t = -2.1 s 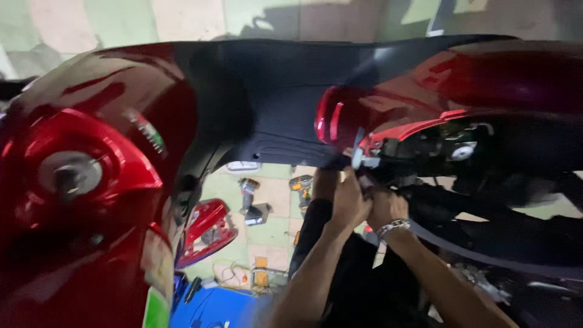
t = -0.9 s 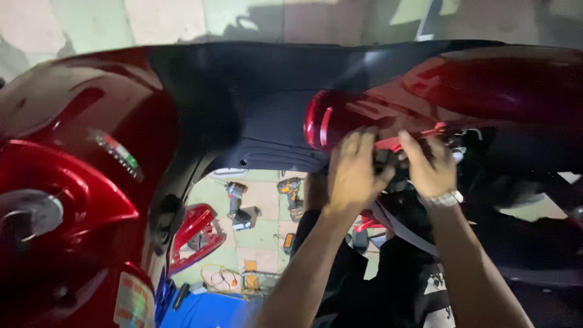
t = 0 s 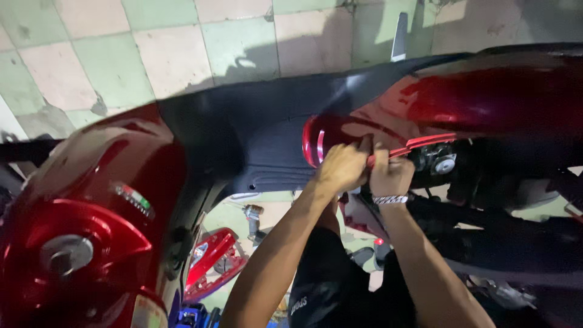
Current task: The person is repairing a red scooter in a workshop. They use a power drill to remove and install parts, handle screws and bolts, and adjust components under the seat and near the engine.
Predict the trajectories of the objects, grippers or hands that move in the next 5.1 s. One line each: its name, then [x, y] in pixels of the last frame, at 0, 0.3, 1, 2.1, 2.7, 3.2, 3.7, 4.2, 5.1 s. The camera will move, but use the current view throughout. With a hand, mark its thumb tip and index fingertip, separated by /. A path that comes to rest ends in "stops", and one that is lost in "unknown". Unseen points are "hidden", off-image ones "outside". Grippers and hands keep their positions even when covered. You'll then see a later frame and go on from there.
red curved center cover panel: [330, 144] [322, 145] [328, 156] [313, 179] [313, 179] [321, 184] [320, 185] [316, 188] [312, 181]
left hand: [361, 172]/[361, 152] [346, 169]/[346, 141] [286, 132]/[276, 122] [237, 223]/[237, 221] [348, 240]/[341, 226] [356, 216]/[351, 210] [355, 218]/[351, 211] [349, 221]/[344, 213] [342, 212]/[340, 214]
right hand: [377, 145]/[375, 166] [362, 149]/[360, 163] [365, 165]/[359, 177] [324, 252]/[322, 246] [382, 273]/[386, 263] [388, 262]/[387, 249] [388, 257]/[388, 249] [387, 254]/[388, 245] [349, 219]/[338, 222]

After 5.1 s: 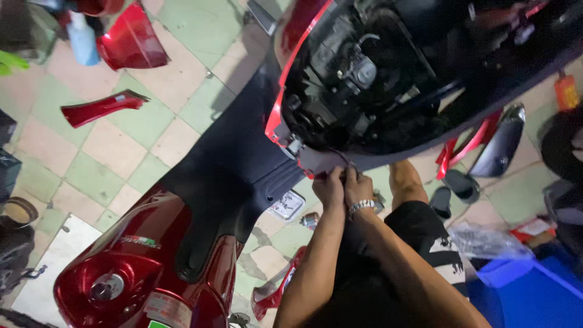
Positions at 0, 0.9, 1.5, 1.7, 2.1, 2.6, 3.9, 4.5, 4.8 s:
red curved center cover panel: [305, 157] [308, 159] [311, 159] [309, 161] [289, 138] [281, 134] [269, 124] [263, 118] [273, 114]
left hand: [336, 164]/[337, 167] [341, 167]/[328, 163] [305, 162]/[291, 160] [309, 161]/[293, 155] [308, 162]/[294, 149] [302, 163]/[287, 147] [289, 108]/[284, 107] [282, 120]/[277, 120] [290, 122]/[285, 118]
right hand: [348, 166]/[347, 175] [345, 168]/[346, 182] [344, 179]/[340, 184] [326, 189]/[325, 193] [307, 185]/[306, 169] [303, 182]/[306, 171] [285, 87]/[298, 101] [274, 99]/[287, 115] [282, 100]/[294, 116]

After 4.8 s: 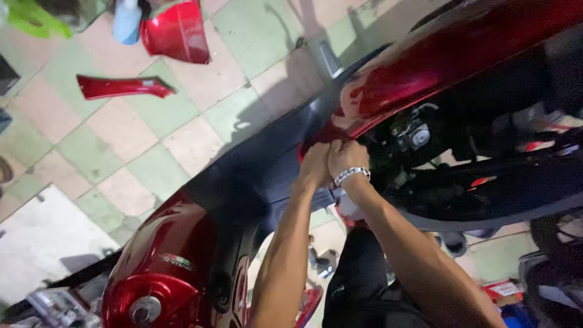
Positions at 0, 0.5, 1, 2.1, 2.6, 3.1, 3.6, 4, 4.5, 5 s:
red curved center cover panel: [314, 148] [312, 139] [322, 142] [386, 196] [371, 171] [345, 170] [344, 176] [343, 179] [335, 178] [321, 160]
left hand: [337, 165]/[331, 159] [340, 157]/[334, 153] [325, 151]/[319, 134] [395, 192]/[414, 165] [361, 175]/[357, 166] [323, 164]/[321, 159] [334, 183]/[330, 175] [331, 187]/[327, 175] [326, 186]/[324, 177] [347, 193]/[344, 184]
right hand: [334, 143]/[339, 158] [326, 145]/[333, 159] [366, 136]/[355, 132] [325, 205]/[334, 180] [359, 215]/[373, 187] [348, 209]/[345, 194] [341, 212]/[340, 197] [346, 209]/[342, 197] [344, 210]/[344, 198] [362, 206]/[362, 200]

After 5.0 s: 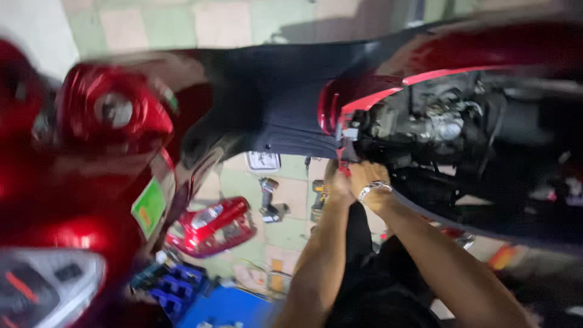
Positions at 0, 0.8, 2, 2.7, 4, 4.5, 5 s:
red curved center cover panel: [335, 114] [299, 113] [313, 222] [324, 287] [284, 256] stops
gray and red cordless drill: [268, 191] [268, 191] [268, 191] [268, 191] [268, 191] [271, 238] [360, 236]
left hand: [340, 158]/[342, 150] [306, 142]/[320, 133] [331, 204]/[342, 200] [339, 280]/[345, 279] [310, 253]/[307, 251] [292, 235]/[286, 232] [365, 275]/[354, 261]
right hand: [349, 174]/[352, 169] [350, 163]/[356, 152] [349, 263]/[338, 252] [334, 276]/[339, 269] [313, 253]/[314, 250] [316, 247]/[316, 243] [341, 261]/[349, 250]

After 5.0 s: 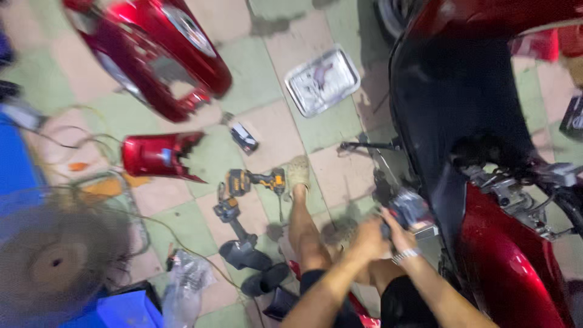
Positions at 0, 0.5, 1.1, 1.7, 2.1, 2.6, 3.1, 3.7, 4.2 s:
gray and red cordless drill: [407, 212] [472, 236] [403, 207] [402, 202] [419, 181] [419, 192] [416, 192] [426, 179] [422, 182]
left hand: [386, 240]/[380, 221] [465, 274]/[460, 265] [472, 172]/[467, 170] [459, 169]/[455, 166] [459, 156]/[458, 159] [460, 168]/[461, 160] [469, 167]/[463, 160] [446, 168]/[443, 157] [448, 157]/[453, 152]
right hand: [382, 211]/[380, 210] [498, 266]/[499, 256] [433, 223]/[432, 226] [440, 208]/[441, 213] [479, 196]/[475, 202] [474, 202]/[472, 204] [468, 199]/[469, 201] [490, 193]/[486, 199] [481, 191]/[478, 198]

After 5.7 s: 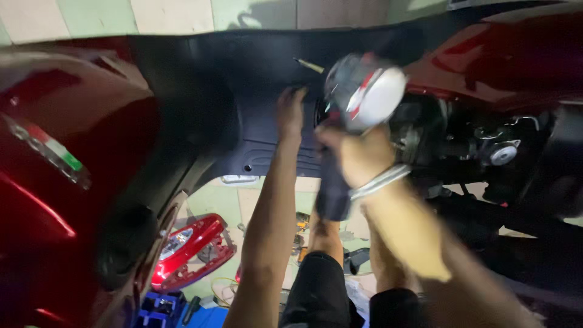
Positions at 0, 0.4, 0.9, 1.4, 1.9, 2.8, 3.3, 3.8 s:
gray and red cordless drill: [362, 96] [338, 145] [343, 139] [332, 137] [343, 123] [341, 187] [357, 216] [339, 219]
left hand: [307, 92]/[303, 90] [326, 114]/[334, 114] [332, 110]/[339, 110] [327, 113]/[333, 111] [324, 99]/[320, 85] [311, 96]/[304, 88] [334, 121]/[328, 121] [321, 122]/[311, 126]
right hand: [328, 134]/[336, 118] [321, 157]/[331, 157] [322, 153]/[333, 155] [322, 152]/[335, 147] [320, 136]/[328, 141] [322, 204]/[327, 207] [340, 241]/[349, 240] [340, 240]/[351, 238]

